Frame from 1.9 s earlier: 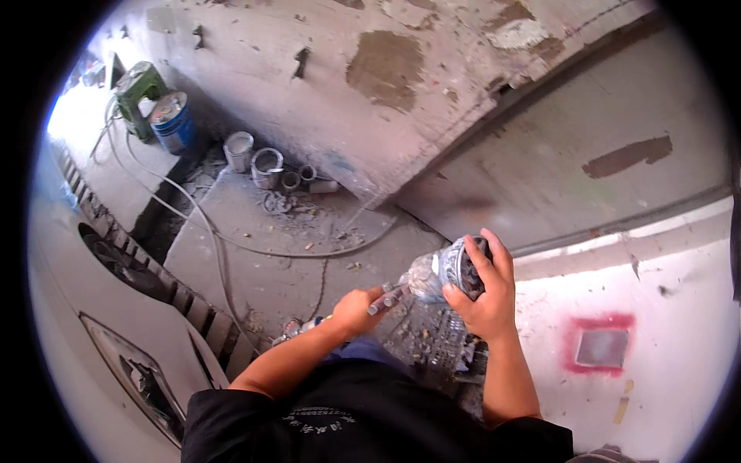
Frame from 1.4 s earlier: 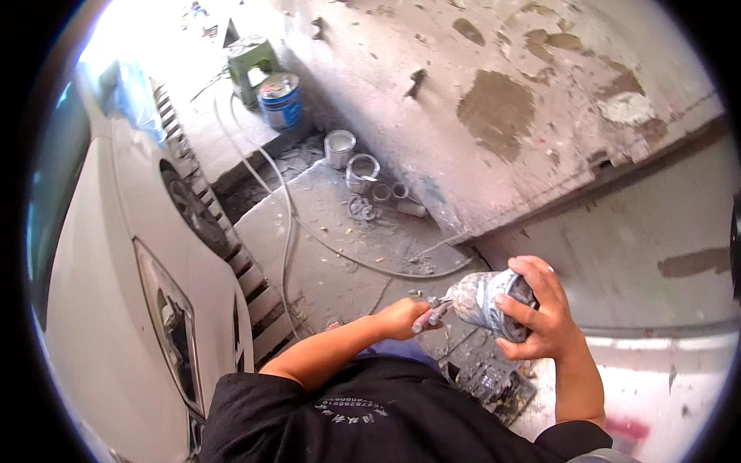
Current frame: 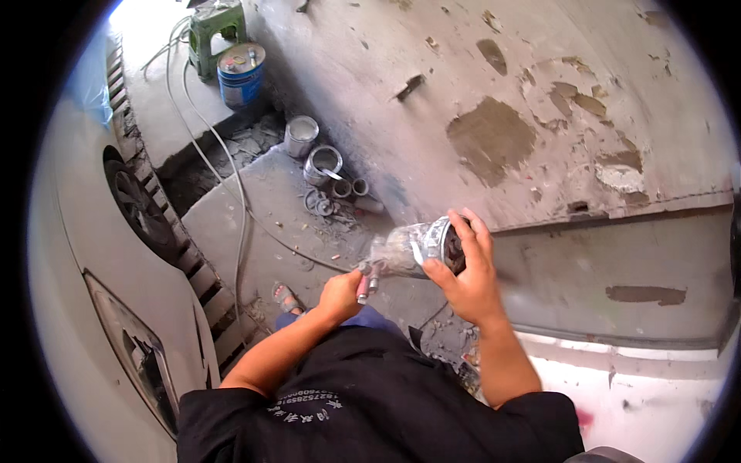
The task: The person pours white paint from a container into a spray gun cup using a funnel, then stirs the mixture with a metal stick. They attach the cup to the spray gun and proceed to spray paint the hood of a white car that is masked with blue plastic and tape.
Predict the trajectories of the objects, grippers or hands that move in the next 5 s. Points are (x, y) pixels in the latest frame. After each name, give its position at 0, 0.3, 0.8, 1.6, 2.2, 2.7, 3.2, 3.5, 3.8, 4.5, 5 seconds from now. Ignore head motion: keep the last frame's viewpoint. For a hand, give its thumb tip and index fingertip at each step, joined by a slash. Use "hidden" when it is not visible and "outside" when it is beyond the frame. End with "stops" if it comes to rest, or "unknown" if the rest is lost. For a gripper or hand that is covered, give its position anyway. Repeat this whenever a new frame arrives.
paint spray gun with cup: (391, 253) (383, 226) (346, 145) (336, 116) (290, 127) (286, 127) (297, 106) (286, 108) (270, 120) (295, 129) (301, 133)
long gray air hose: (241, 255) (241, 255) (241, 255) (241, 255) (267, 292) (273, 298) (276, 292) (271, 295) (277, 286) (285, 286) (288, 287)
left hand: (363, 286)/(359, 283) (354, 262)/(350, 261) (334, 197)/(331, 185) (334, 141)/(339, 132) (238, 212)/(237, 210) (223, 239)/(220, 237) (224, 227)/(223, 226) (223, 205)/(221, 203) (250, 120)/(250, 120) (288, 135)/(287, 136) (291, 144)/(287, 139)
right hand: (429, 271)/(453, 220) (414, 243)/(437, 179) (365, 131)/(390, 70) (329, 128)/(333, 114) (283, 145)/(288, 145) (276, 142)/(285, 141) (281, 140)/(290, 139) (275, 141)/(283, 143) (262, 148)/(265, 158) (283, 157)/(283, 167) (285, 163)/(287, 173)

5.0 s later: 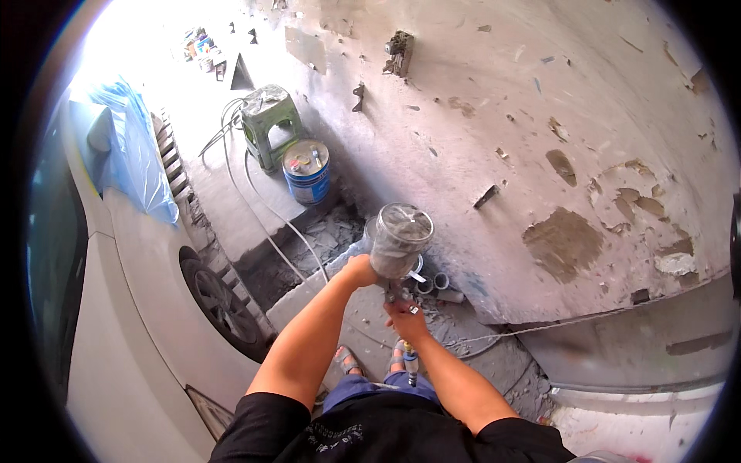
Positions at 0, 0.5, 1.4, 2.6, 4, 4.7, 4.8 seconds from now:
paint spray gun with cup: (393, 269) (385, 268) (392, 230) (308, 141) (204, 73) outside outside
long gray air hose: (382, 385) (373, 382) (332, 381) (325, 315) (222, 159) (199, 115) (198, 124)
left hand: (384, 278)/(378, 269) (357, 264)/(350, 272) (328, 360)/(329, 367) (311, 319)/(314, 324) (221, 170)/(225, 179) (200, 134)/(199, 136) (194, 147)/(193, 148)
right hand: (385, 305)/(387, 311) (381, 302)/(383, 304) (380, 273)/(385, 271) (312, 172)/(312, 175) (205, 91)/(205, 93) (192, 11)/(190, 15) (193, 5)/(192, 8)

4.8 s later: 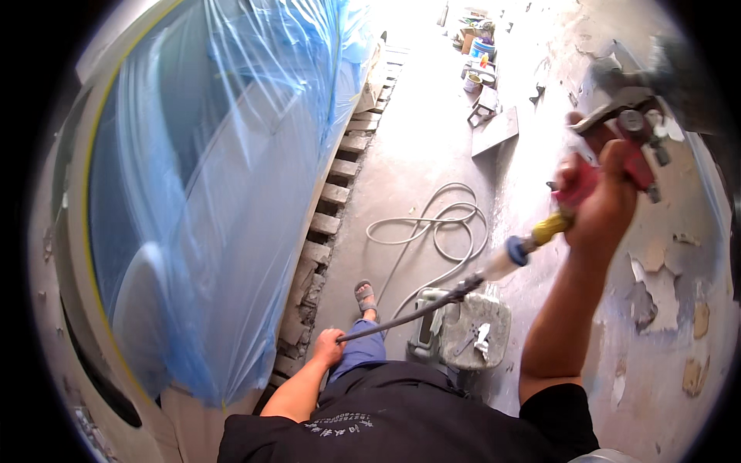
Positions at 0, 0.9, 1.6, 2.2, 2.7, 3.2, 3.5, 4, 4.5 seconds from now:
paint spray gun with cup: (631, 104) (557, 26) (508, 8) outside outside outside outside outside outside
long gray air hose: (370, 331) (415, 209) (434, 128) (429, 88) (444, 65) (437, 57) (432, 48) (437, 36) outside
left hand: (343, 339)/(342, 338) (376, 224)/(370, 236) (415, 137)/(408, 154) (420, 88)/(417, 102) (440, 64)/(437, 72) (433, 59)/(431, 63) (431, 49)/(429, 53) (439, 37)/(439, 42) (431, 43)/(423, 47)
right hand: (620, 141)/(592, 121) (554, 41)/(547, 41) (505, 16)/(501, 18) outside outside outside outside outside outside

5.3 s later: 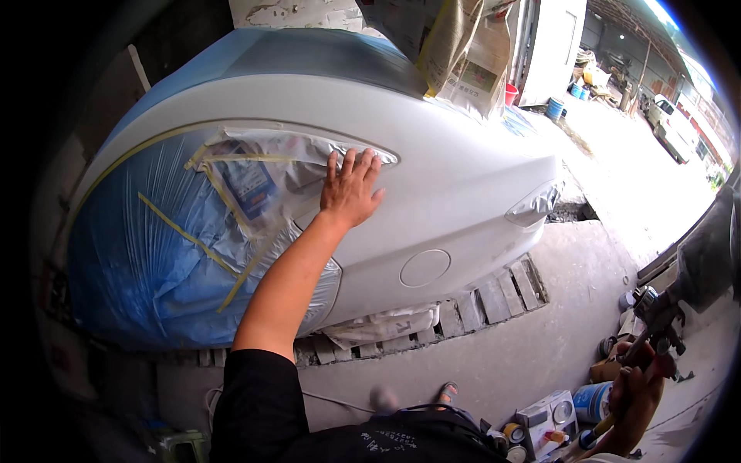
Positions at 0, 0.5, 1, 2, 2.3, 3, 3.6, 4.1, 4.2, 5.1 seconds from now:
paint spray gun with cup: (669, 303) (677, 268) (655, 131) (587, 63) (522, 12) (503, 155) (493, 352) (227, 411) (207, 416) (183, 419)
long gray air hose: (342, 403) (358, 404) (522, 428) (402, 414) (399, 413) outside outside outside outside outside
left hand: (379, 190)/(375, 159) (408, 219)/(402, 185) (485, 426)/(496, 413) (368, 415)/(359, 422) (361, 414)/(352, 421) (371, 366)/(363, 363) (532, 396)/(522, 404) (317, 451)/(311, 460) (283, 456)/(277, 462) outside/(317, 462)
right hand: (637, 363)/(634, 347) (647, 338)/(647, 314) (655, 215)/(643, 196) (603, 119)/(596, 133) (554, 71)/(551, 79) (495, 289)/(488, 259) (485, 394)/(486, 390) (299, 442)/(297, 441) (282, 442)/(277, 439) outside/(241, 451)

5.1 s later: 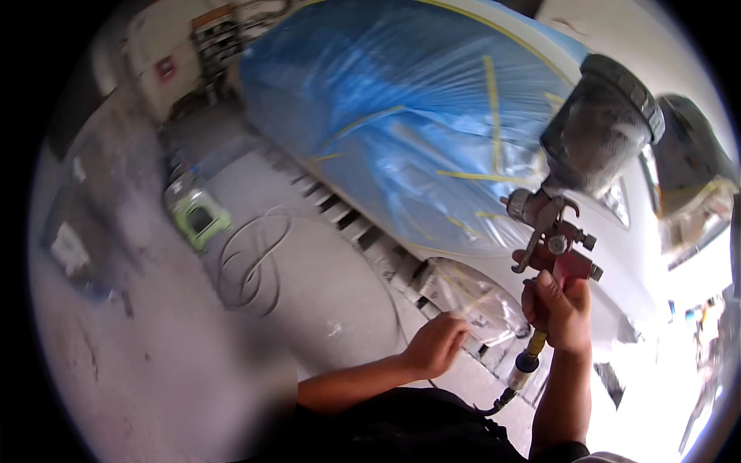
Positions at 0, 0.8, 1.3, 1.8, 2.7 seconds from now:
paint spray gun with cup: (560, 197) hidden (728, 292) (719, 249) (714, 224)
long gray air hose: (399, 324) (497, 407) (470, 381) (468, 364) (460, 369)
left hand: (464, 336)/(465, 331) (475, 391)/(465, 383) (442, 364)/(429, 361) (439, 345)/(429, 345) (424, 348)/(417, 347)

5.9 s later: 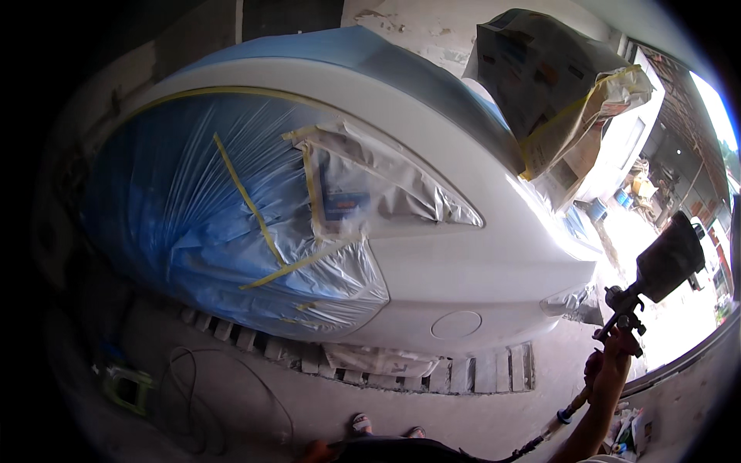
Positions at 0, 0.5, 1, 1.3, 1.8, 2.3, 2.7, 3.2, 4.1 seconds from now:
paint spray gun with cup: (637, 295) (488, 95) (595, 133) (640, 155) (606, 94) (651, 231) (661, 247) (648, 199) (665, 265)
long gray air hose: hidden hidden (391, 425) (387, 423) (390, 425) (438, 439) (460, 441) (463, 433) (505, 433)
right hand: (616, 333)/(611, 329) (479, 168)/(476, 173) (600, 177)/(586, 194) (642, 191)/(633, 200) (621, 126)/(603, 130) (655, 258)/(649, 261) (663, 268)/(658, 274) (654, 219)/(642, 218) (665, 282)/(661, 290)

